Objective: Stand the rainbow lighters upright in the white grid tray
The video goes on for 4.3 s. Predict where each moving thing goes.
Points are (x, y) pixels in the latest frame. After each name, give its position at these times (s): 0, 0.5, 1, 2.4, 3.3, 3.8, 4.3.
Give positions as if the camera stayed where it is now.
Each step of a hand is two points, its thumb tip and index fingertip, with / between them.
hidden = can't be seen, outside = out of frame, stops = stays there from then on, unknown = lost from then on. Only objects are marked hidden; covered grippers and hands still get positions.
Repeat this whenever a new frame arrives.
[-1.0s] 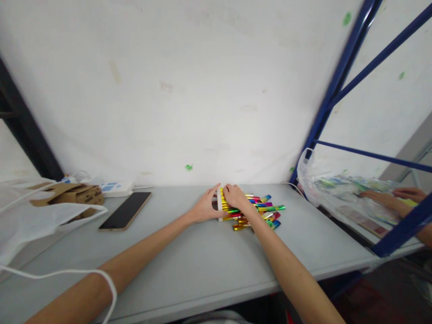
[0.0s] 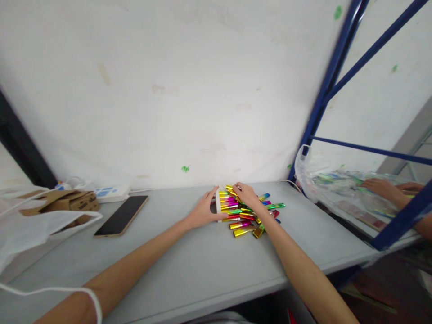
right hand: (234, 186)/(232, 189) (240, 187)/(241, 195) (248, 193)/(246, 197) (227, 193)/(223, 190) (238, 193)/(236, 194) (221, 201)/(220, 200) (227, 198)/(225, 197)

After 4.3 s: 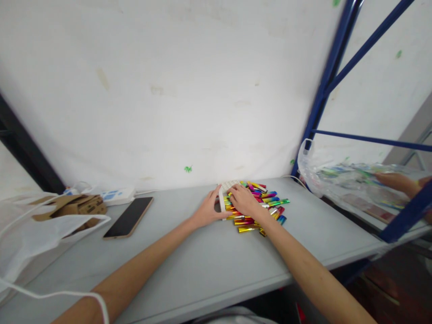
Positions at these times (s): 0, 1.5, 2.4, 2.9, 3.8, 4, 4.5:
white grid tray: (221, 202) (218, 204) (193, 193) stops
white grid tray: (229, 184) (229, 184) (229, 184) (232, 185) (207, 224) (213, 220) (212, 220)
green and gold lighter: hidden hidden hidden hidden hidden (242, 184) (237, 163)
bunch of rainbow lighters: (236, 208) (259, 205) (256, 208) stops
left hand: (231, 214)/(222, 185) (227, 216)/(222, 189) (188, 196)/(186, 189) (227, 191)/(226, 190) (199, 237)/(203, 223) (207, 233)/(209, 217) (207, 232)/(204, 217)
right hand: (231, 196)/(229, 195) (222, 206)/(222, 204) (234, 195)/(234, 192) (239, 194)/(238, 193) (242, 181)/(242, 182) (242, 186)/(239, 185) (237, 166)/(237, 163)

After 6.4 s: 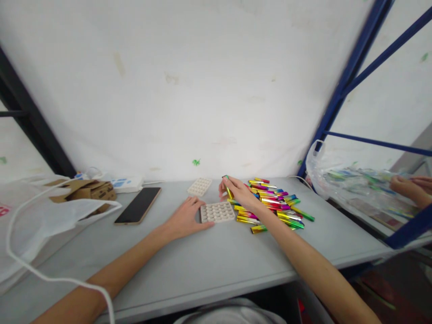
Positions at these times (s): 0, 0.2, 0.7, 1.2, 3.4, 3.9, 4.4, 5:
green and gold lighter: (228, 188) (226, 192) (230, 197) (230, 197) (207, 200) stops
red and gold lighter: hidden hidden hidden hidden hidden hidden (260, 183) (249, 178)
right hand: (223, 178)/(222, 190) (219, 188)/(223, 199) (223, 194)/(230, 202) (223, 195)/(229, 203) (257, 182)/(256, 181) (261, 181)/(259, 182) (261, 184)/(258, 183) (241, 176)/(243, 178)

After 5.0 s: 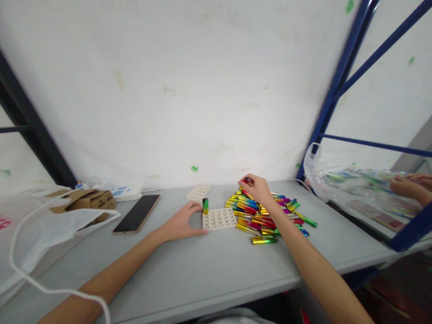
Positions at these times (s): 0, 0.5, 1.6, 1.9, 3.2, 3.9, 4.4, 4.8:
red and gold lighter: (247, 183) (232, 192) (223, 199) (217, 203) (206, 208) stops
red and gold lighter: hidden hidden hidden hidden (246, 188) (230, 192) (228, 199) (227, 201)
right hand: (239, 181)/(241, 183) (223, 188)/(229, 199) (217, 197)/(221, 204) (211, 203)/(214, 208) (245, 191)/(246, 186) (223, 189)/(227, 197) (221, 198)/(228, 205) (219, 200)/(227, 207)

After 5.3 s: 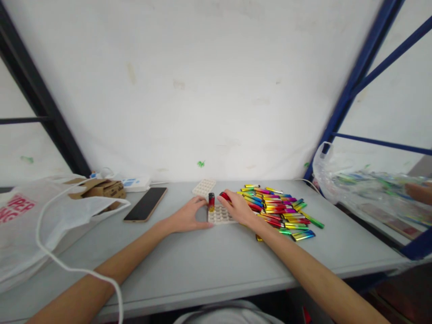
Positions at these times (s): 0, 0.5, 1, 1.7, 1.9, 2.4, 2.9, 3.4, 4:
red and gold lighter: (225, 198) (221, 203) (212, 207) stops
blue and gold lighter: hidden hidden hidden hidden (246, 189) (233, 188) (229, 196) (231, 193) (238, 192)
right hand: (219, 198)/(223, 204) (217, 200)/(224, 208) (208, 210)/(215, 209) (247, 195)/(249, 197) (243, 188)/(243, 188) (228, 193)/(231, 184) (225, 192)/(228, 192) (228, 188)/(226, 195) (233, 189)/(237, 198)

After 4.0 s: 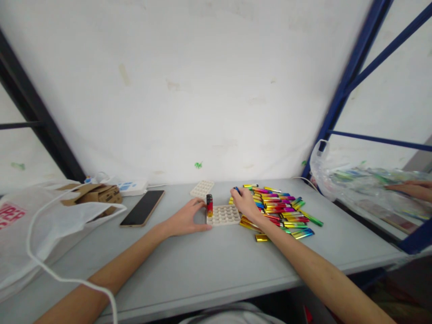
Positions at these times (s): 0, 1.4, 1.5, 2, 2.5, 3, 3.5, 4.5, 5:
blue and gold lighter: (237, 193) (215, 209) (213, 211) stops
blue and gold lighter: hidden hidden hidden hidden (255, 200) (239, 189) (233, 192) (232, 198) (221, 207)
right hand: (231, 190)/(235, 198) (212, 209)/(218, 213) (211, 211)/(216, 213) (223, 200)/(227, 205) (252, 205)/(252, 205) (233, 187)/(235, 189) (227, 188)/(230, 198) (224, 197)/(230, 204) (216, 205)/(223, 210)

